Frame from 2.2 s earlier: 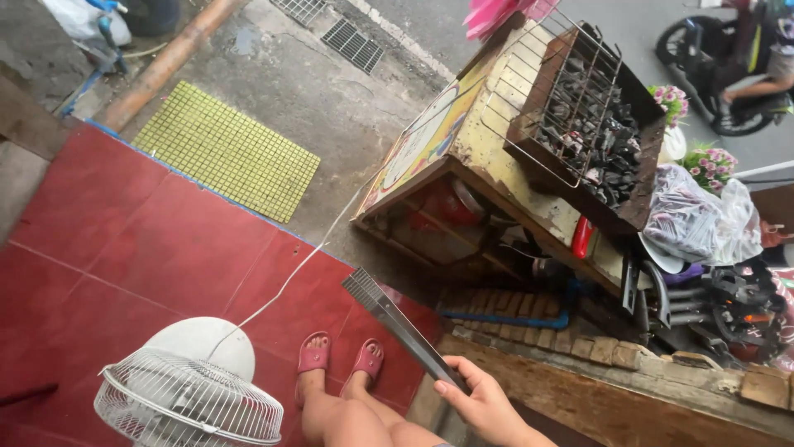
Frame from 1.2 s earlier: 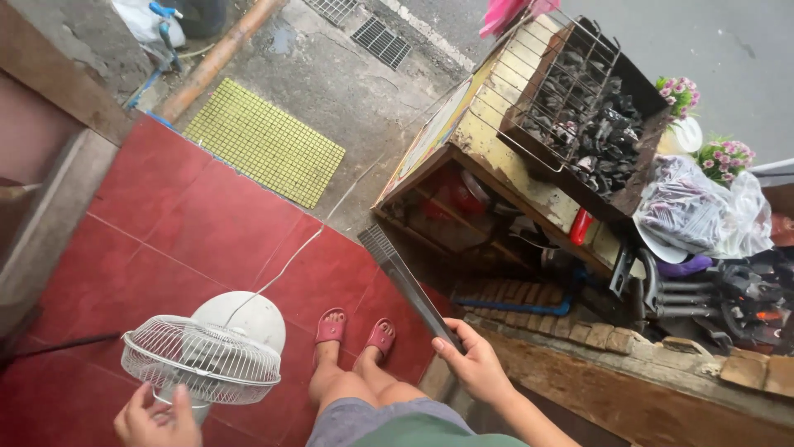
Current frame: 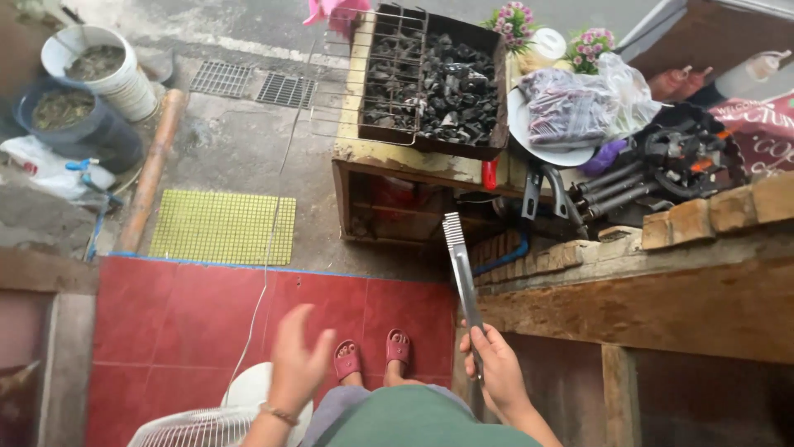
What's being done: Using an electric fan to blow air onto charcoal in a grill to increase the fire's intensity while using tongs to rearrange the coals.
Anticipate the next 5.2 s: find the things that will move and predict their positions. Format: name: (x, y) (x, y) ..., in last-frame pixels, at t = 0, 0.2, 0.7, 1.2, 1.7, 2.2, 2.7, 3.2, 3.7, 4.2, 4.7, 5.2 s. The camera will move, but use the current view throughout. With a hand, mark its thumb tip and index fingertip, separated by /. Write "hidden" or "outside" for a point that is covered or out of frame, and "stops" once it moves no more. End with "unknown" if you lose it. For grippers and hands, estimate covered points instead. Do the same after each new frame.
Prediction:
metal tongs: (464, 286) (488, 272) (550, 178) (544, 175) (595, 153) (694, 115) (701, 123) (707, 114) (722, 68) outside (432, 29) (431, 36)
large black charcoal chunk: hidden hidden hidden hidden hidden hidden (740, 115) (733, 125) (778, 73) outside (461, 41) (461, 54)
left hand: (328, 332)/(311, 306) (477, 339)/(471, 295) (552, 222)/(551, 212) (515, 199)/(510, 202) (586, 181)/(581, 183) (654, 130)/(639, 133) (657, 125)/(672, 122) (672, 106)/(676, 113) (683, 73)/(679, 75) (451, 4)/(445, 1) (406, 30)/(407, 36) (415, 33)/(406, 42)
right hand: (475, 328)/(462, 325) (488, 317)/(473, 313) (541, 230)/(527, 219) (545, 210)/(534, 205) (566, 196)/(560, 192) (561, 248)/(562, 242) (571, 266)/(566, 263) (574, 259)/(565, 258) (566, 258)/(561, 255) (551, 218)/(539, 222) (520, 173)/(510, 179) (523, 183)/(511, 190)

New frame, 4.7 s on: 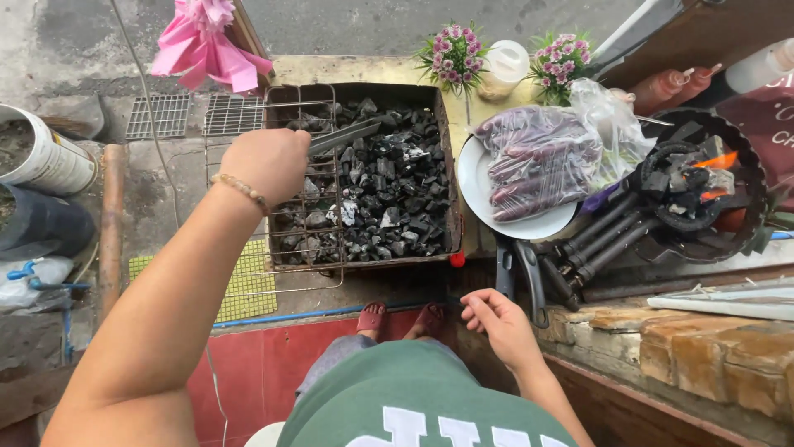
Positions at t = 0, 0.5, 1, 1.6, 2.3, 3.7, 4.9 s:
metal tongs: (325, 142) (326, 150) (455, 120) (699, 169) (695, 159) (365, 154) (348, 235)
left hand: (286, 159)/(293, 157) (300, 160)/(295, 163) (417, 149)/(392, 151) (653, 171)/(657, 169) (651, 159)/(651, 168) (323, 188)/(318, 166) (318, 269)/(307, 259)
right hand: (473, 299)/(463, 305) (478, 313)/(465, 317) (505, 306)/(494, 308) (548, 332)/(535, 333) (561, 323)/(545, 323) (498, 312)/(485, 317) (475, 314)/(462, 319)

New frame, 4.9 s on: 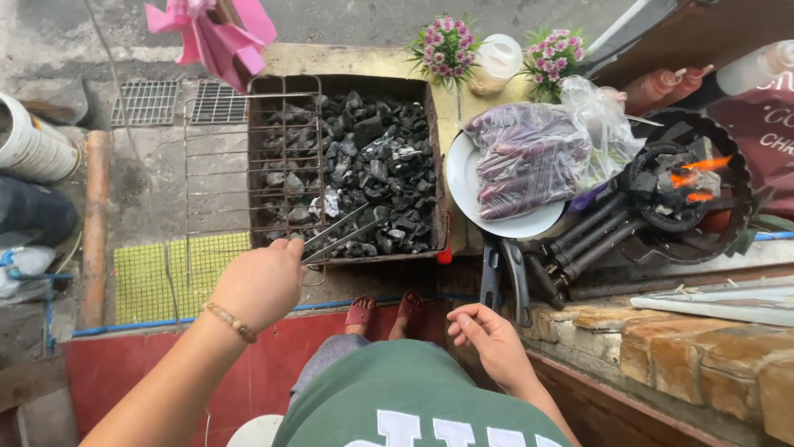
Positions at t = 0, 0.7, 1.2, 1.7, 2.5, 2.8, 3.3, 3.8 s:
metal tongs: (335, 235) (664, 183) (692, 166) (700, 168) (719, 146) (638, 90) (316, 177) (307, 233)
left hand: (303, 269)/(293, 259) (600, 192)/(605, 188) (641, 171)/(645, 175) (654, 171)/(655, 178) (674, 145)/(664, 145) (584, 109)/(588, 86) (277, 222)/(275, 195) (257, 262)/(269, 256)
right hand: (461, 317)/(449, 321) (518, 344)/(505, 343) (531, 341)/(518, 342) (533, 335)/(518, 336) (534, 331)/(520, 333) (522, 312)/(508, 314) (437, 277)/(425, 277) (430, 303)/(418, 308)

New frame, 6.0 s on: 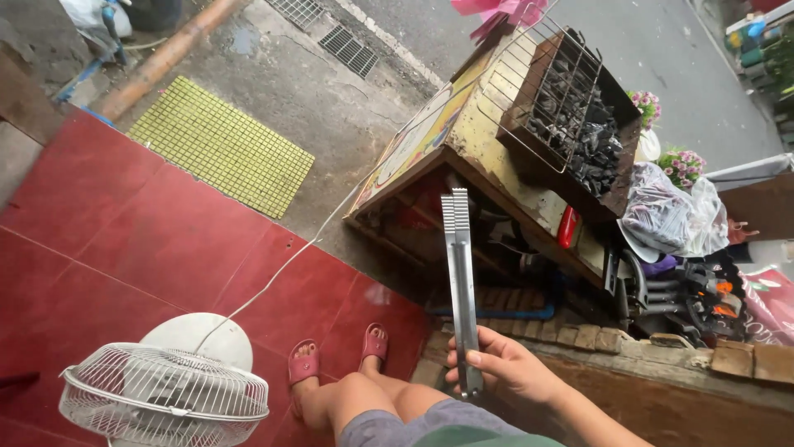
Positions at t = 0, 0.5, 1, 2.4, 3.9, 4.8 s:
metal tongs: (462, 292) (453, 300) (602, 307) (647, 212) (648, 174) (659, 209)
white electric fan: hidden hidden (334, 286) (588, 104) (580, 111) (577, 117)
right hand: (467, 358)/(455, 348) (460, 358)/(446, 350) (587, 361)/(566, 345) (645, 261)/(633, 257) (656, 207)/(650, 212) (685, 244)/(676, 238)

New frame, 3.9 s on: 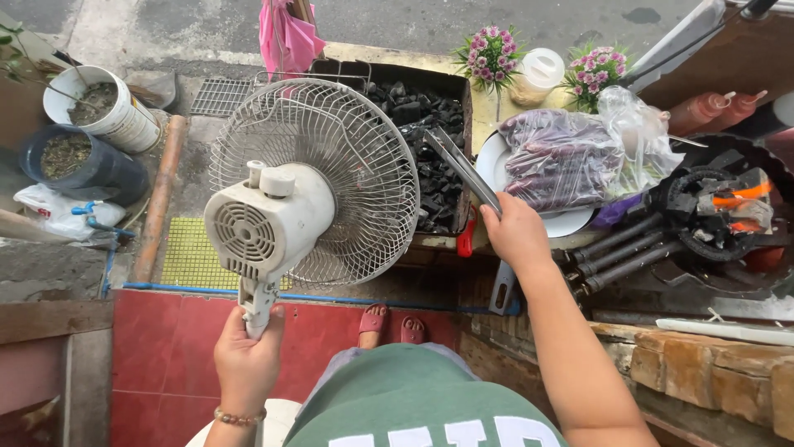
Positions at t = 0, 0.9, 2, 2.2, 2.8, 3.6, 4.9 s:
metal tongs: (465, 171) (480, 216) (473, 255) (482, 245) (440, 240) (425, 210) (416, 207)
white electric fan: (295, 199) (298, 204) (330, 214) (331, 209) (292, 212) (260, 219) (243, 225)
left hand: (278, 309)/(265, 337) (282, 312)/(270, 338) (306, 323)/(291, 350) (304, 321)/(292, 342) (274, 328)/(269, 339) (258, 329)/(251, 333) (245, 334)/(237, 337)
right hand: (485, 208)/(495, 207) (512, 252)/(522, 234) (484, 286)/(481, 282) (497, 282)/(496, 277) (447, 263)/(456, 245) (450, 246)/(458, 230) (447, 243)/(452, 220)

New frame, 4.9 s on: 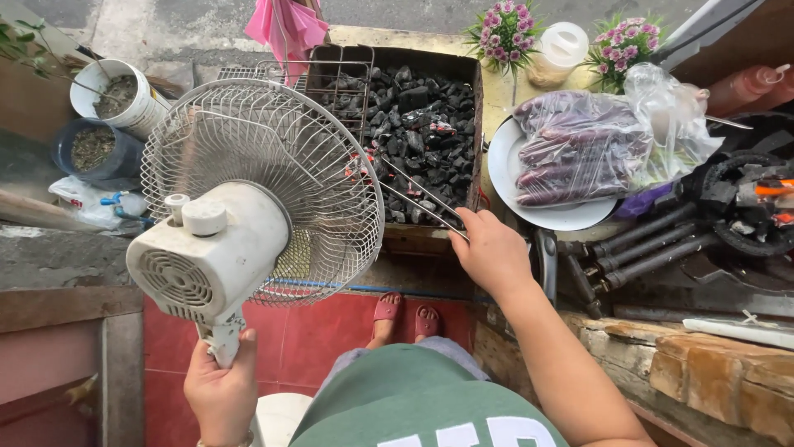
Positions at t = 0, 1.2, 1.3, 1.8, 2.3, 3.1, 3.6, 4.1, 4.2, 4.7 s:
metal tongs: (422, 199) (458, 161) (475, 158) (474, 157) (461, 157) (417, 143) (472, 188) (468, 200) (479, 199) (474, 208)
right hand: (454, 236)/(460, 212) (489, 202)/(500, 190) (497, 198)/(511, 184) (498, 193)/(504, 185) (486, 197)/(492, 188) (446, 176)/(453, 155) (508, 213)/(510, 189) (507, 224)/(507, 205) (516, 228)/(517, 205) (512, 238)/(512, 214)

